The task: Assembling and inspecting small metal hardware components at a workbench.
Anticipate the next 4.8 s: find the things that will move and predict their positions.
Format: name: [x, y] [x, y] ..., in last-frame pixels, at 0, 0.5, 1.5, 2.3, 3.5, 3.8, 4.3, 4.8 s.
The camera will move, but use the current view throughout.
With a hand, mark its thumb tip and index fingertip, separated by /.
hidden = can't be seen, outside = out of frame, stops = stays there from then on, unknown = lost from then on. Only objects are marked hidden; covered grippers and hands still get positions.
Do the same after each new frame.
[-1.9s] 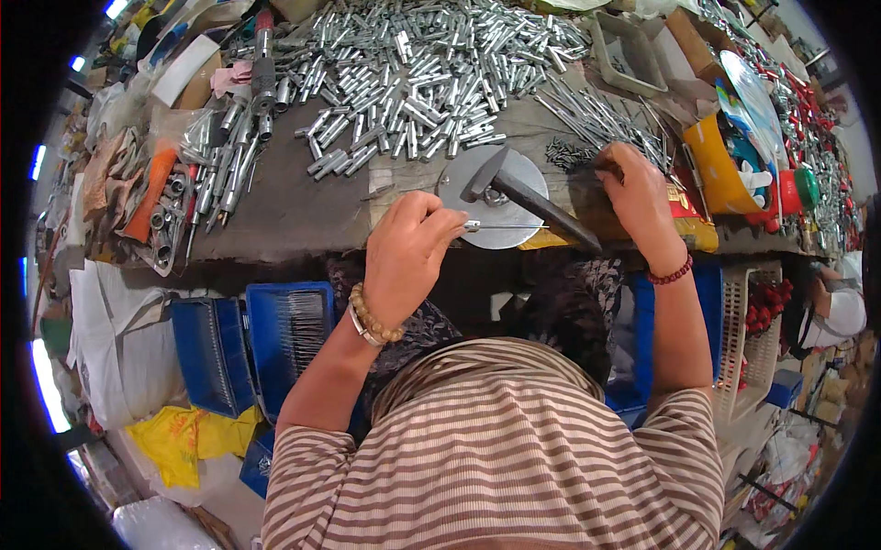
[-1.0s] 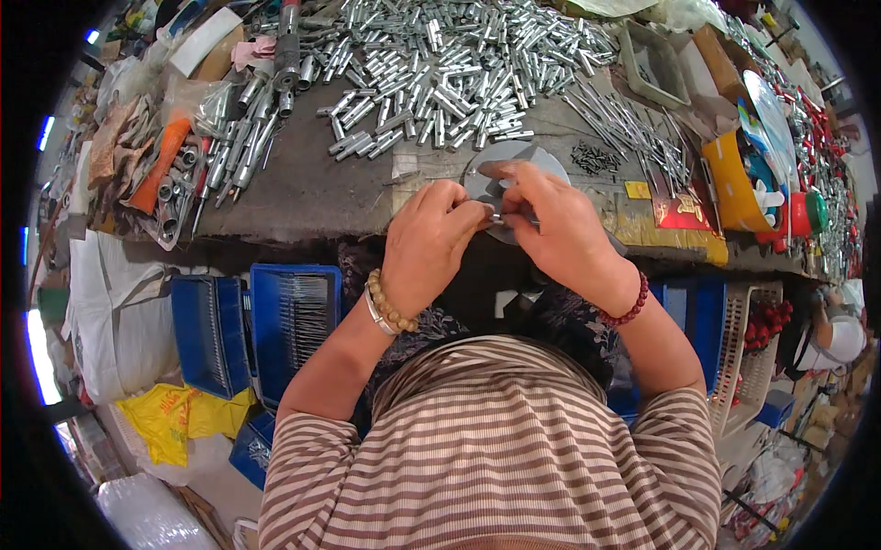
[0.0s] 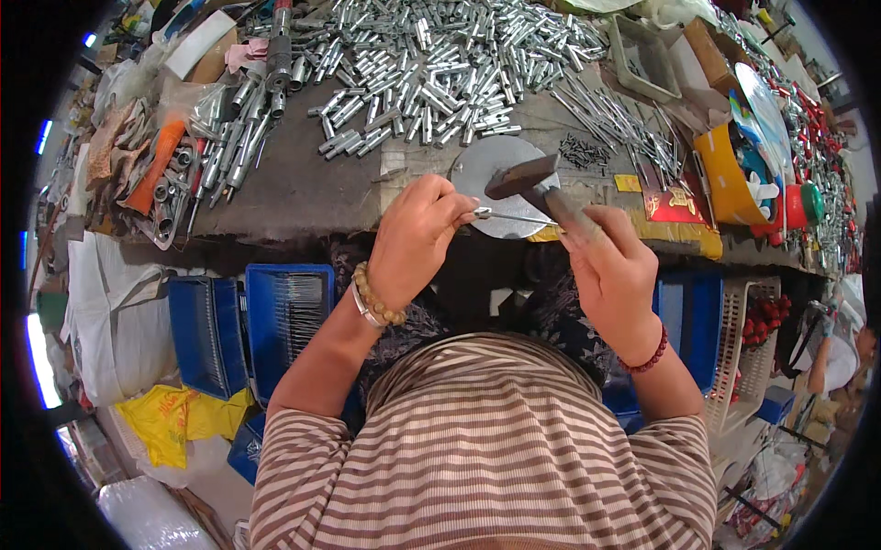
dark steel hammer: [548, 199] [539, 183] [559, 195] [542, 188] stops
left hand: [461, 219]/[470, 202] [464, 218]/[471, 203] [466, 215]/[473, 205] [463, 220]/[473, 202] [289, 362]/[280, 361] [301, 368]/[298, 368] [285, 349]/[283, 354] [369, 157]/[363, 150]
right hand: [567, 239]/[549, 205] [558, 215]/[547, 186] [583, 238]/[571, 198] [542, 249]/[542, 233] [468, 292]/[456, 275] [476, 291]/[466, 278] [468, 305]/[457, 290] [473, 304]/[462, 284]

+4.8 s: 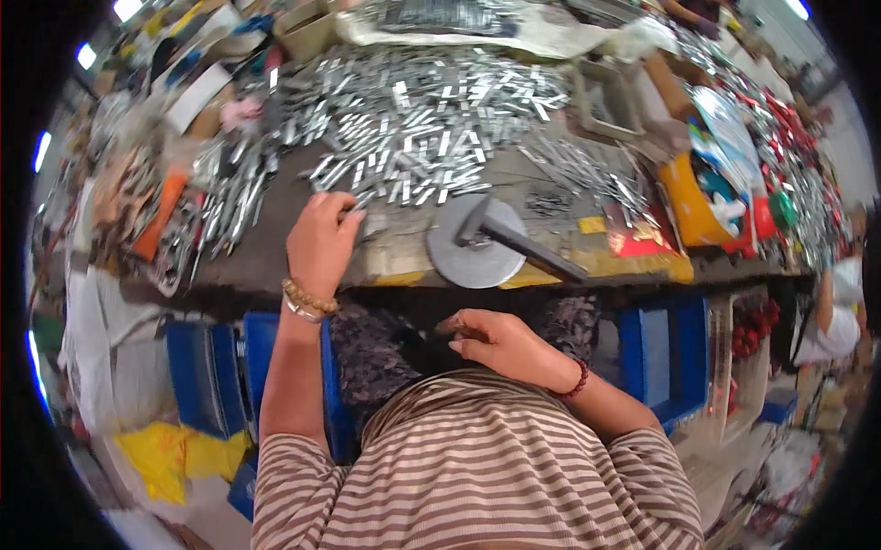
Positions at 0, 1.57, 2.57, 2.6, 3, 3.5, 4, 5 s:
dark steel hammer: [516, 242] [516, 242] [516, 242] [516, 242] [516, 242] [516, 242] [516, 242] [508, 259]
thin steel rod: hidden [479, 265] [492, 271] [495, 271] [500, 269] hidden hidden [486, 263]
left hand: [360, 214]/[355, 207] [446, 272]/[445, 261] [445, 273]/[446, 265] [446, 272]/[446, 265] [447, 272]/[451, 263] [453, 271]/[451, 264] [434, 266]/[448, 257] [449, 268]/[452, 258]
right hand: [458, 346]/[447, 328] [500, 270]/[499, 263] [561, 239]/[563, 229] [576, 232]/[577, 220] [578, 223]/[578, 213] [487, 261]/[488, 254] [482, 267]/[475, 261] [538, 288]/[510, 262]

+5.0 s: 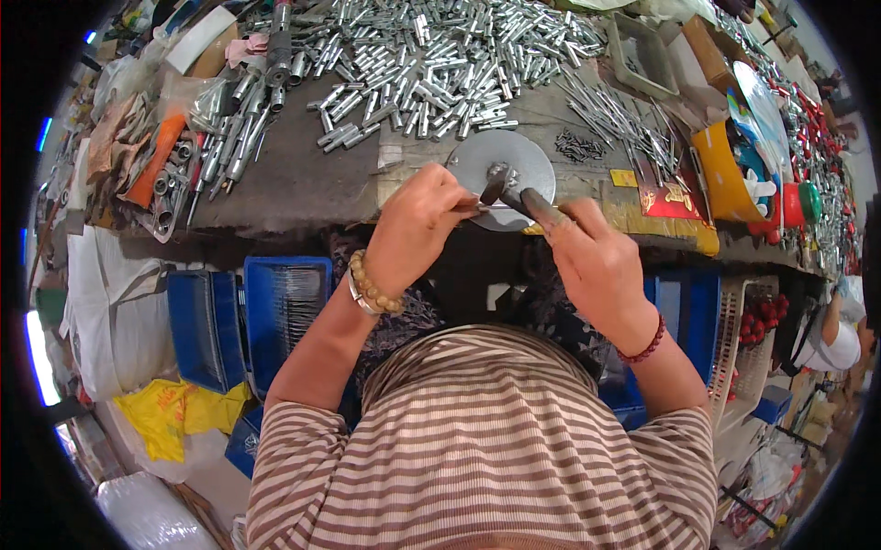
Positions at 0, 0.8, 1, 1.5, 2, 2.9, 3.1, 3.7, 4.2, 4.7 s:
dark steel hammer: [531, 203] [535, 203] [542, 186] [538, 166] [538, 166] [552, 198] [530, 208] [539, 184] stops
small chrome socket: [479, 206] [480, 205] [478, 208] [493, 202] [469, 206] [480, 205] [479, 211] [474, 211] [445, 210] [279, 343]
thin steel rod: [504, 208] [503, 205] [517, 208] [522, 202] [506, 209] [516, 210] [502, 212] [500, 242] [463, 258] hidden
left hand: [463, 211]/[468, 201] [462, 212]/[467, 201] [461, 214]/[475, 199] [463, 208]/[494, 192] [454, 212]/[470, 200] [462, 214]/[463, 204] [461, 215]/[464, 206] [458, 215]/[466, 195] [453, 235]/[423, 193] [287, 346]/[276, 342]
right hand: [562, 238]/[533, 207] [558, 241]/[538, 201] [561, 214]/[549, 171] [551, 227]/[547, 214] [536, 206]/[541, 179] [564, 241]/[544, 202] [554, 242]/[525, 200] [519, 267]/[525, 249] [470, 289]/[468, 272] [475, 277]/[464, 263]

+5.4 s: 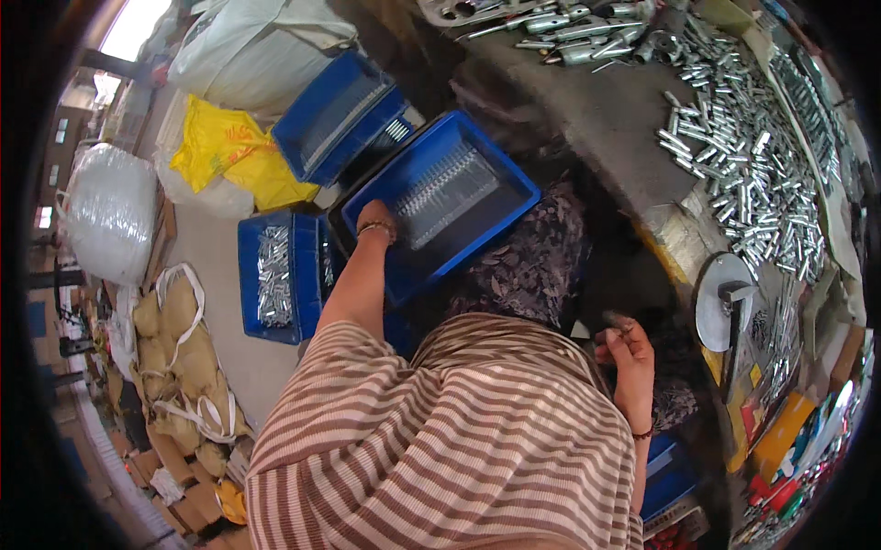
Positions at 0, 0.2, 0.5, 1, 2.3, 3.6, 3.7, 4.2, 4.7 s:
small chrome socket: hidden hidden hidden hidden [683, 271] [692, 295] stops
left hand: [387, 224]/[381, 222] [389, 171]/[380, 173] [614, 138]/[617, 125] [655, 162]/[656, 150] [672, 267]/[682, 261] [684, 287]/[691, 282] stops
right hand: [610, 333]/[609, 318] [602, 332]/[599, 316] [603, 330]/[599, 313] [688, 380]/[693, 365] [737, 332]/[743, 327] [707, 331]/[712, 328] [707, 332]/[710, 327] [735, 347]/[742, 344] [748, 340]/[758, 339]

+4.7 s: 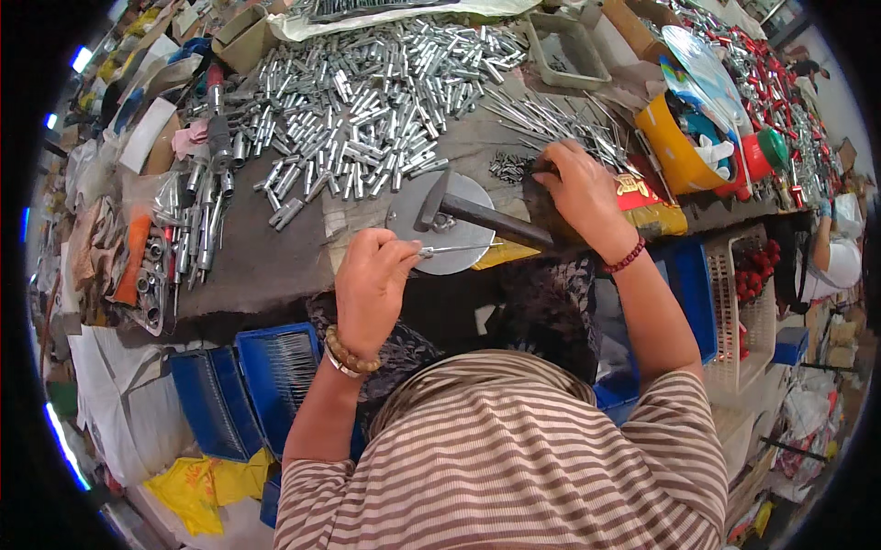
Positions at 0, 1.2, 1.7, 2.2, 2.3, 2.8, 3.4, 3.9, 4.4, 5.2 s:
dark steel hammer: [479, 216] [479, 216] [479, 216] [479, 216] [479, 216] [479, 216] [469, 206] [470, 241] [475, 243] [471, 214]
thin steel rod: [467, 247] [443, 249] [448, 246] hidden hidden hidden [469, 248] [447, 251] [448, 245] [464, 245]
left hand: [409, 259]/[411, 248] [399, 261]/[399, 253] [398, 260]/[397, 252] [381, 263]/[383, 257] [382, 262]/[383, 257] [374, 258]/[387, 239] [412, 257]/[414, 247] stops
right hand: [540, 176]/[544, 163] [516, 191]/[522, 180] [488, 190]/[491, 176] [407, 256]/[398, 225] [411, 255]/[401, 224] [410, 262]/[402, 245] [496, 223]/[491, 206] [496, 265]/[464, 238] [502, 261]/[469, 237] [494, 233]/[480, 218]

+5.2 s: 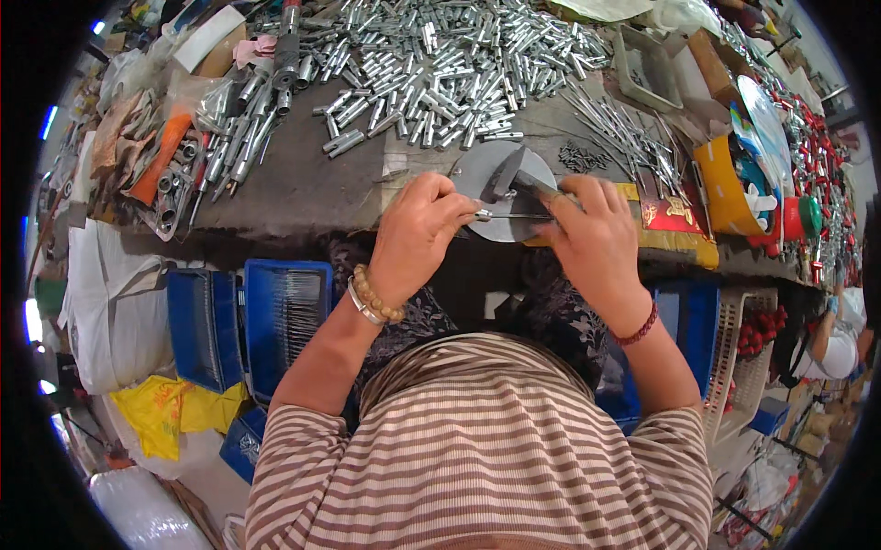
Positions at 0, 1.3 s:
left hand: [464, 219]/[469, 205] [320, 313]/[309, 308]
right hand: [555, 210]/[547, 192] [472, 288]/[462, 275]

